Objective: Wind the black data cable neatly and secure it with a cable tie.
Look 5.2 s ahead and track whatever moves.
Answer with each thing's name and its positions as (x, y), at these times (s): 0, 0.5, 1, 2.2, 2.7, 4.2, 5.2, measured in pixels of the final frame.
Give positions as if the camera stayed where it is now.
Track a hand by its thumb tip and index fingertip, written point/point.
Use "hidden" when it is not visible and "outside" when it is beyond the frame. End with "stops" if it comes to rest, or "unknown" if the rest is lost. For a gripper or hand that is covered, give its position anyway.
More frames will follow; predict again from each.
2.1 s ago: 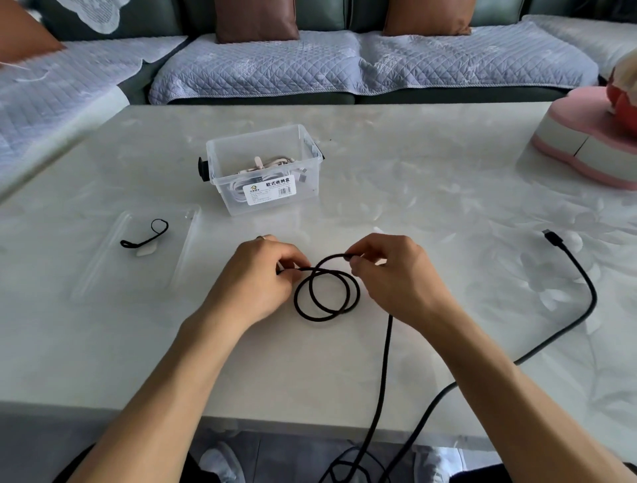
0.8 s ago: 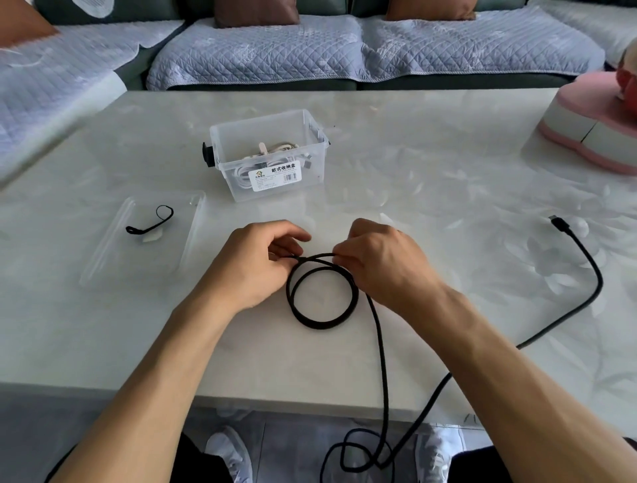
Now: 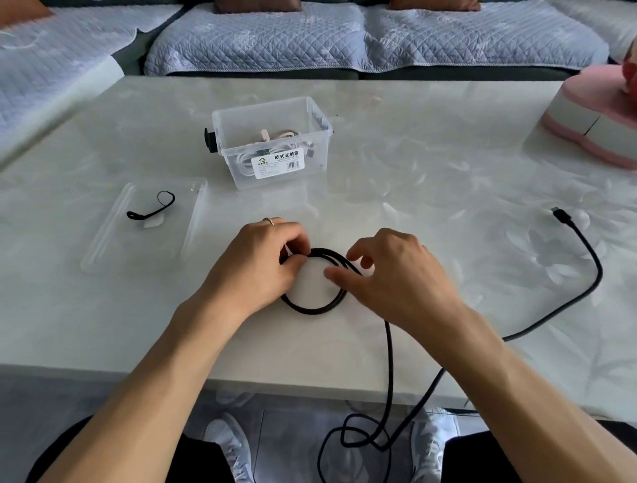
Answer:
black data cable: (344, 287) (325, 293) (321, 291) (341, 285) (333, 285) (342, 224) (341, 225)
left hand: (302, 257)/(310, 252) (274, 274)/(293, 269) (296, 276)/(299, 262) (315, 307)/(324, 300) (307, 253)/(303, 241) (299, 187)/(308, 218) (302, 197)/(309, 182)
right hand: (333, 263)/(345, 255) (344, 258)/(336, 261) (339, 255)/(333, 257) (367, 256)/(354, 257) (351, 262)/(359, 268) (356, 218)/(336, 225) (360, 222)/(344, 202)

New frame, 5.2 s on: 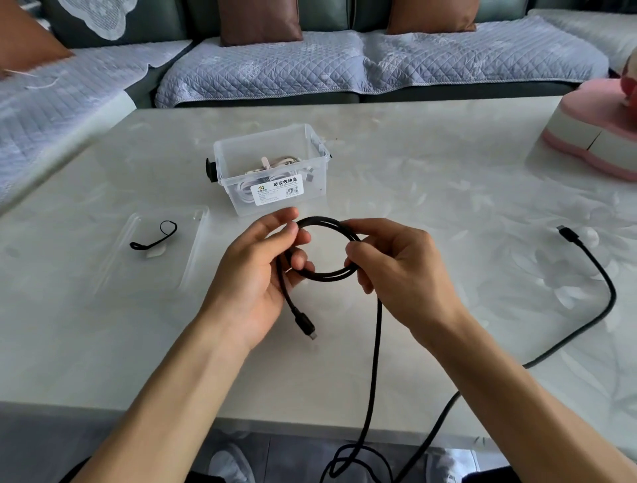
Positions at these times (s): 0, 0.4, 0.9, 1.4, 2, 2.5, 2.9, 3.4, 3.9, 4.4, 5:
black data cable: (338, 253) (338, 270) (338, 275) (337, 278) (333, 282) (328, 278) (330, 281) (330, 283) (330, 272) (309, 225) (338, 247)
left hand: (298, 227)/(305, 212) (309, 234)/(305, 242) (321, 229)/(314, 262) (304, 231)/(316, 256) (304, 229)/(287, 265) (293, 222)/(289, 261) (298, 227)/(279, 264) (306, 229)/(294, 262) (305, 222)/(328, 256) (247, 186)/(244, 211) (284, 212)/(283, 240)
right hand: (357, 250)/(340, 230) (349, 249)/(330, 247) (345, 241)/(333, 259) (334, 251)/(329, 276) (338, 247)/(331, 275) (335, 261)/(325, 277) (336, 262)/(321, 274) (334, 256)/(322, 276) (344, 235)/(340, 262) (336, 300)/(311, 278) (355, 230)/(325, 252)

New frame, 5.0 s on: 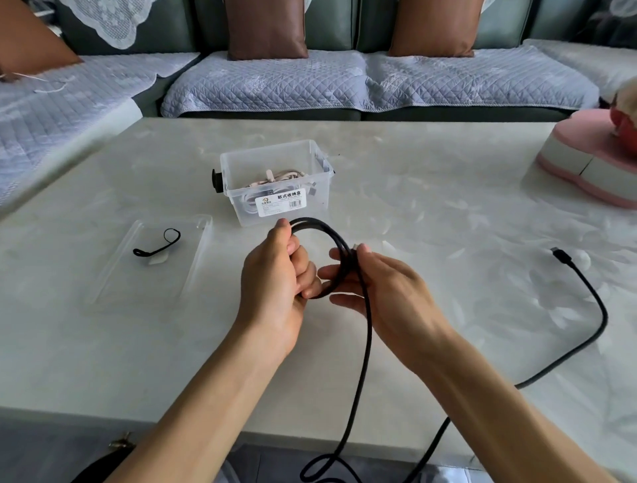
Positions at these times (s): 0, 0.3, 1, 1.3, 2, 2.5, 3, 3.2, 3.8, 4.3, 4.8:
black data cable: (340, 261) (339, 275) (327, 298) (337, 295) (325, 281) (332, 290) (332, 317) (332, 311) (339, 311) (342, 283) (335, 296)
left hand: (289, 225)/(288, 252) (303, 231)/(309, 262) (314, 238)/(301, 261) (316, 234)/(293, 260) (283, 222)/(269, 252) (309, 238)/(292, 261) (338, 249)/(329, 279) (328, 245)/(329, 268) (334, 259)/(332, 298) (320, 241)/(322, 275) (321, 258)/(325, 281)
right hand: (357, 245)/(327, 266) (353, 250)/(338, 271) (337, 273)/(318, 281) (340, 263)/(316, 272) (340, 276)/(334, 284) (347, 263)/(333, 284) (342, 278)/(329, 285) (340, 278)/(331, 284) (344, 263)/(333, 293) (358, 250)/(349, 272) (341, 268)/(330, 277)

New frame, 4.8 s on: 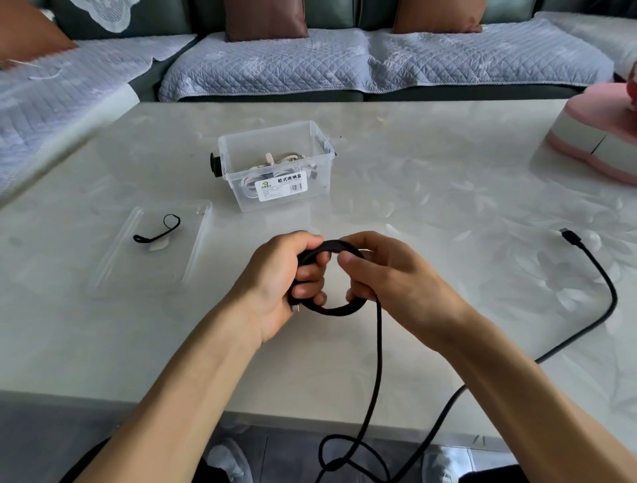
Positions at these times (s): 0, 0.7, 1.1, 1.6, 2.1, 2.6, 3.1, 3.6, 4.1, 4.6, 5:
black data cable: (336, 279) (338, 276) (339, 269) (345, 282) (335, 267) (324, 254) (326, 267) (332, 271) (334, 263) (301, 246) (251, 223)
left hand: (322, 241)/(326, 264) (329, 220)/(325, 258) (308, 208)/(298, 241) (331, 222)/(318, 258) (289, 222)/(270, 246) (268, 226)/(266, 247) (300, 220)/(308, 247) (308, 218)/(291, 244) (309, 206)/(281, 240) (250, 192)/(245, 225) (195, 177)/(209, 210)
right hand: (343, 251)/(332, 260) (354, 251)/(335, 261) (335, 267)/(326, 277) (345, 250)/(336, 270) (341, 248)/(326, 265) (335, 255)/(319, 263) (342, 255)/(332, 251) (344, 268)/(342, 256) (341, 237)/(349, 231) (342, 263)/(337, 283) (372, 248)/(366, 258)

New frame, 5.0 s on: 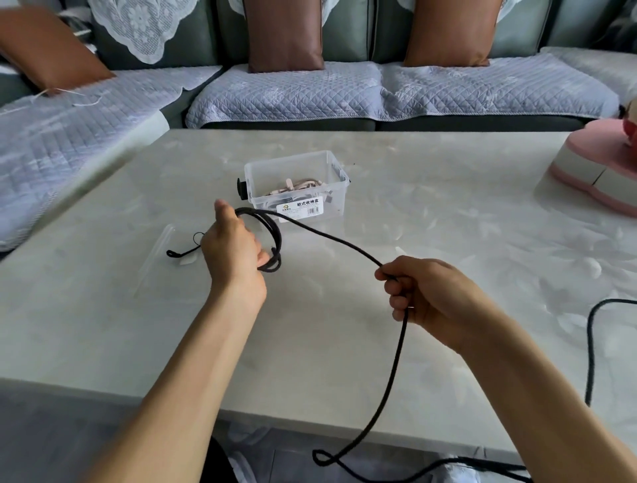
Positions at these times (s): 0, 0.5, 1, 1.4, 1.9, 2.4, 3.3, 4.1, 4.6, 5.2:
black data cable: (275, 243) (321, 236) (350, 274) (345, 270) (359, 280) (340, 265) (316, 238) (352, 282) (347, 279) (345, 276)
left hand: (228, 202)/(239, 231) (304, 206)/(300, 247) (351, 232)/(344, 274) (329, 222)/(330, 257) (341, 229)/(330, 264) (298, 215)/(286, 247) (282, 195)/(299, 218) (342, 236)/(334, 264) (342, 257)/(329, 254) (323, 244)/(318, 257)
right hand: (382, 268)/(377, 277) (378, 251)/(374, 256) (358, 274)/(358, 271) (363, 292)/(375, 304) (384, 230)/(375, 246) (372, 258)/(365, 281) (357, 302)/(356, 313) (359, 256)/(353, 247) (363, 250)/(345, 247) (359, 257)/(357, 275)

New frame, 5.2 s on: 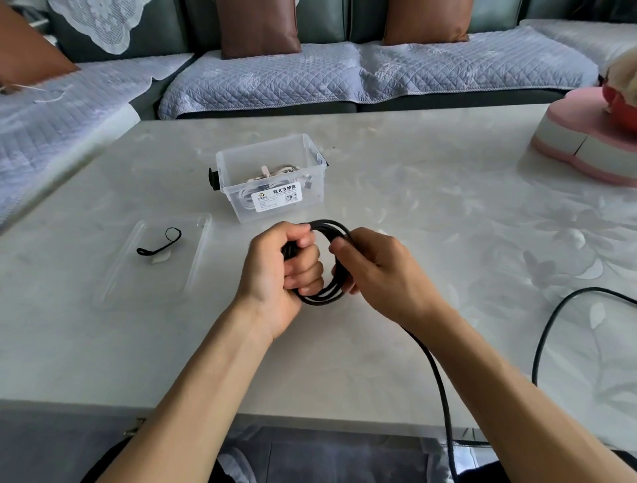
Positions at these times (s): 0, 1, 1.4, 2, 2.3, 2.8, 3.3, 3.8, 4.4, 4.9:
black data cable: (324, 263) (293, 239) (323, 250) (325, 274) (314, 253) (314, 246) (315, 248) (205, 235) outside hidden
left hand: (299, 231)/(293, 245) (263, 197)/(267, 226) (339, 240)/(320, 267) (329, 230)/(328, 260) (292, 211)/(300, 238) (285, 204)/(286, 233) (282, 204)/(286, 232) (115, 142)/(128, 214) outside outside/(51, 123)
right hand: (338, 242)/(338, 261) (358, 270)/(358, 283) (325, 281)/(331, 284) (339, 241)/(340, 247) (358, 233)/(373, 228) (311, 262)/(339, 293) (337, 254)/(328, 278) (310, 255)/(295, 350) unknown

